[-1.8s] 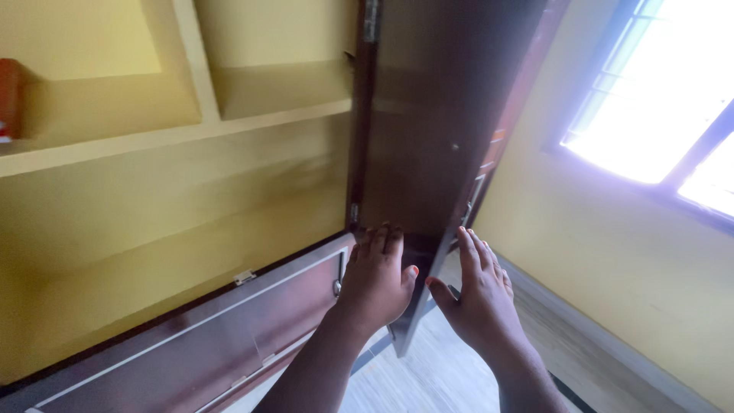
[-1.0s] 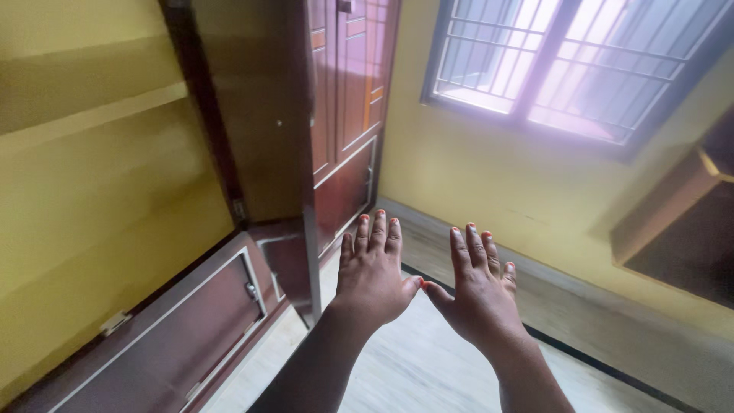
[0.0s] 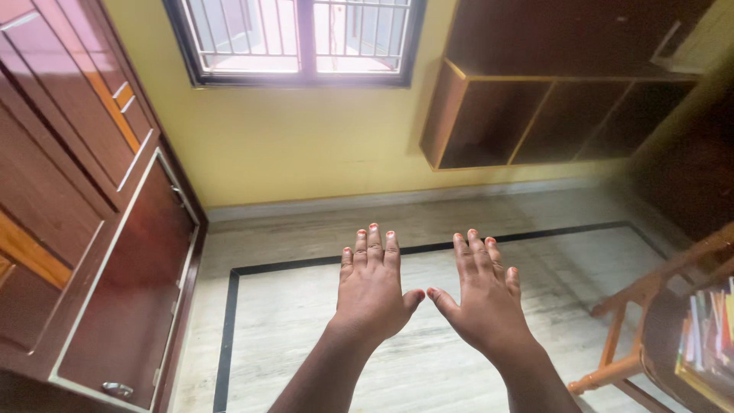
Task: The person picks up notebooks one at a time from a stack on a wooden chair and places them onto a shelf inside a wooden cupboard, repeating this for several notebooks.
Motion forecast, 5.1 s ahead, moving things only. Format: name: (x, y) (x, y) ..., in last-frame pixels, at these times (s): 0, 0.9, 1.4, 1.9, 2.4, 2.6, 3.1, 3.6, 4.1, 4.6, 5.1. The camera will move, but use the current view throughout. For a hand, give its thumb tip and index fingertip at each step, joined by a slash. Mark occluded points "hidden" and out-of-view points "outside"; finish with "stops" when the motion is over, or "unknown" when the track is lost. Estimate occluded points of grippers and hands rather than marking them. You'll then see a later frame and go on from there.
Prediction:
left hand: (421, 291)/(387, 230) (549, 288)/(519, 222) (593, 300)/(566, 235) (620, 299)/(604, 233) (649, 299)/(646, 241) (662, 305)/(663, 247) (714, 326)/(722, 268) outside outside outside outside
right hand: (430, 292)/(460, 234) (552, 287)/(592, 239) (596, 304)/(641, 258) (623, 307)/(684, 269) (656, 311)/(728, 279) (669, 318)/outside (729, 338)/outside outside outside outside outside

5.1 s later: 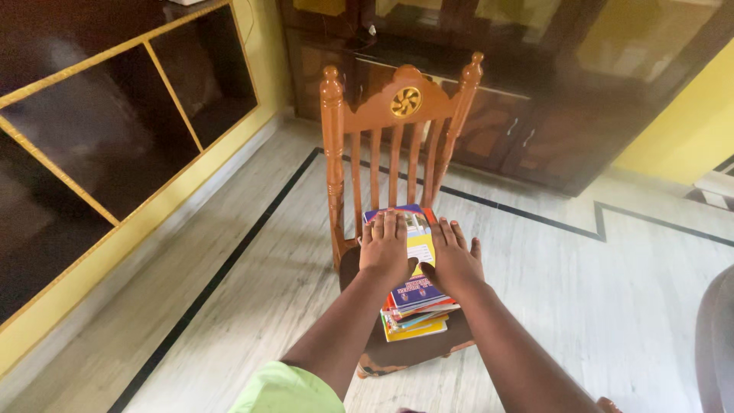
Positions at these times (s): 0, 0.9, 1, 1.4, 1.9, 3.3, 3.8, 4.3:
yellow and navy college notebook: (416, 255) (416, 255) (416, 255) (416, 255) (396, 268) (391, 249) (363, 212) (295, 204)
left hand: (414, 260)/(398, 213) (402, 258)/(375, 238) (398, 261)/(373, 245) (378, 275)/(356, 268) (364, 283)/(357, 283) (351, 255)/(356, 254) (315, 218)/(315, 203) (247, 224)/(249, 206)
right hand: (424, 268)/(437, 221) (422, 259)/(429, 230) (424, 265)/(430, 237) (424, 271)/(428, 256) (421, 274)/(429, 267) (422, 249)/(418, 249) (401, 220)/(400, 199) (346, 209)/(343, 179)

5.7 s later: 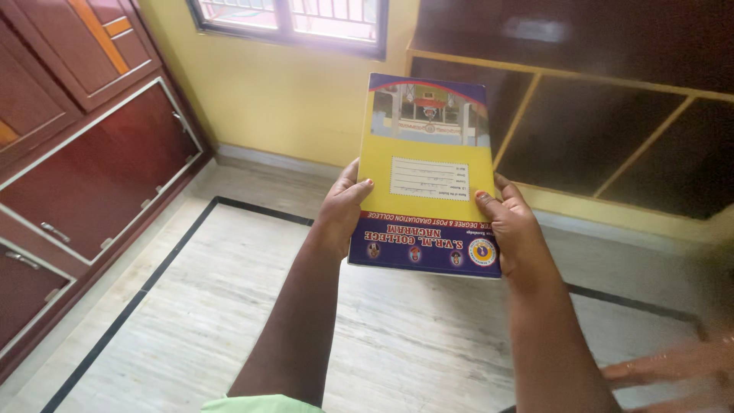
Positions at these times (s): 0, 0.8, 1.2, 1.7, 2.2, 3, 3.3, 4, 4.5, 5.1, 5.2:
yellow and navy college notebook: (428, 171) (227, 174) (101, 177) (4, 201) outside outside outside outside outside outside outside
left hand: (369, 180)/(376, 154) (155, 200)/(172, 184) (1, 217)/(29, 190) outside outside outside outside outside outside outside outside
right hand: (482, 191)/(484, 177) (286, 180)/(298, 160) (170, 177)/(190, 155) (84, 193)/(99, 170) (20, 179)/(28, 164) outside outside outside outside outside outside

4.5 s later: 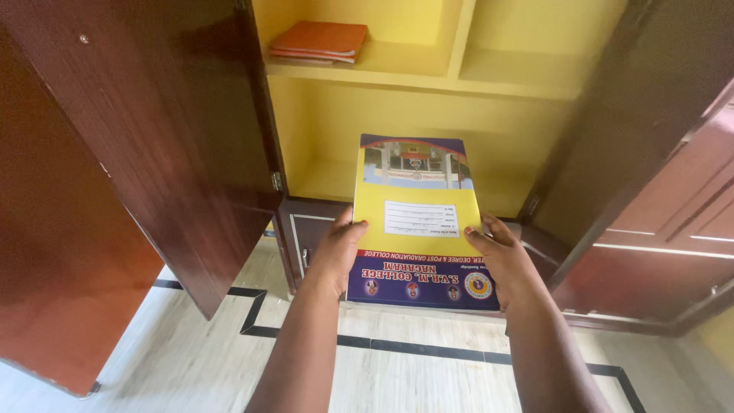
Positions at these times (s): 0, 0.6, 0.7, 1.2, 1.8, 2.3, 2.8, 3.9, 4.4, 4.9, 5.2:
yellow and navy college notebook: (419, 213) (384, 120) (379, 111) (374, 86) (349, 49) (337, 37) (339, 37) (329, 29) (307, 25) (295, 17) (299, 14)
left hand: (365, 222)/(374, 205) (346, 148)/(351, 136) (344, 142)/(348, 130) (340, 117)/(345, 110) (326, 78)/(333, 73) (322, 59)/(330, 56) (323, 52)/(329, 54) (314, 47)/(317, 49) (290, 39)/(286, 36) (310, 39)/(301, 39) (317, 35)/(303, 34)
right hand: (470, 231)/(471, 218) (421, 152)/(422, 144) (417, 145)/(417, 137) (409, 121)/(407, 119) (395, 87)/(395, 85) (384, 71)/(383, 72) (382, 62)/(378, 63) (364, 47)/(364, 51) (341, 43)/(342, 49) (326, 40)/(332, 42) (332, 37)/(343, 30)

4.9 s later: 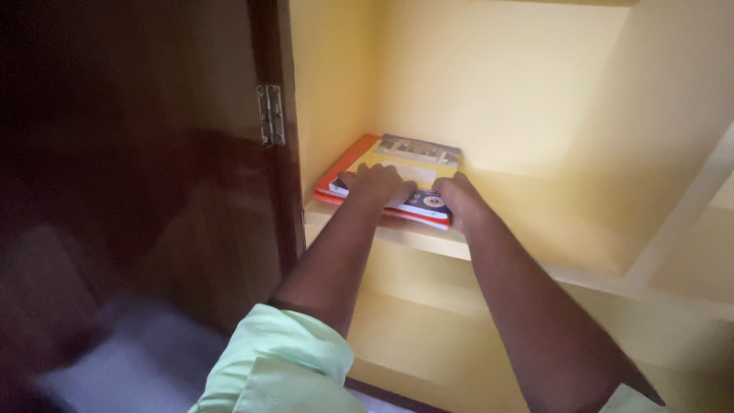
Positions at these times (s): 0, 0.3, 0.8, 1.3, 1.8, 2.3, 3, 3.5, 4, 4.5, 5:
yellow and navy college notebook: (404, 172) (416, 172) (416, 222) (416, 222) (416, 222) (416, 222) (416, 222) (416, 222) (416, 222) (416, 222) hidden
left hand: (413, 187)/(393, 181) (426, 183)/(399, 175) (469, 201)/(447, 162) (572, 258)/(525, 207) (656, 343)/(574, 258) outside/(618, 324) outside/(720, 387) outside outside unknown
right hand: (435, 182)/(441, 182) (448, 182)/(465, 169) (485, 200)/(512, 183) (576, 254)/(630, 223) (665, 338)/outside outside outside outside unknown

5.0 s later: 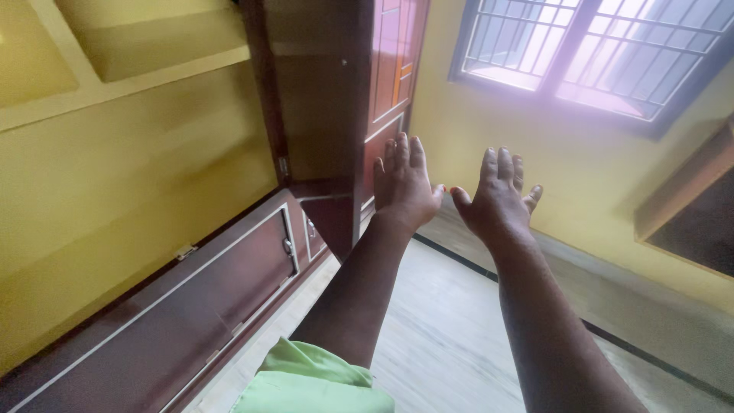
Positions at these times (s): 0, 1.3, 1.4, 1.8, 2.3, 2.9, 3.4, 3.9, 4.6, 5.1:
left hand: (440, 186)/(411, 134) (641, 227)/(614, 174) (653, 231)/(625, 177) (677, 238)/(655, 182) (700, 258)/(687, 201) outside outside outside outside outside
right hand: (455, 191)/(493, 150) (636, 231)/(689, 202) (648, 236)/(704, 208) (676, 247)/outside (703, 272)/outside outside outside outside outside outside

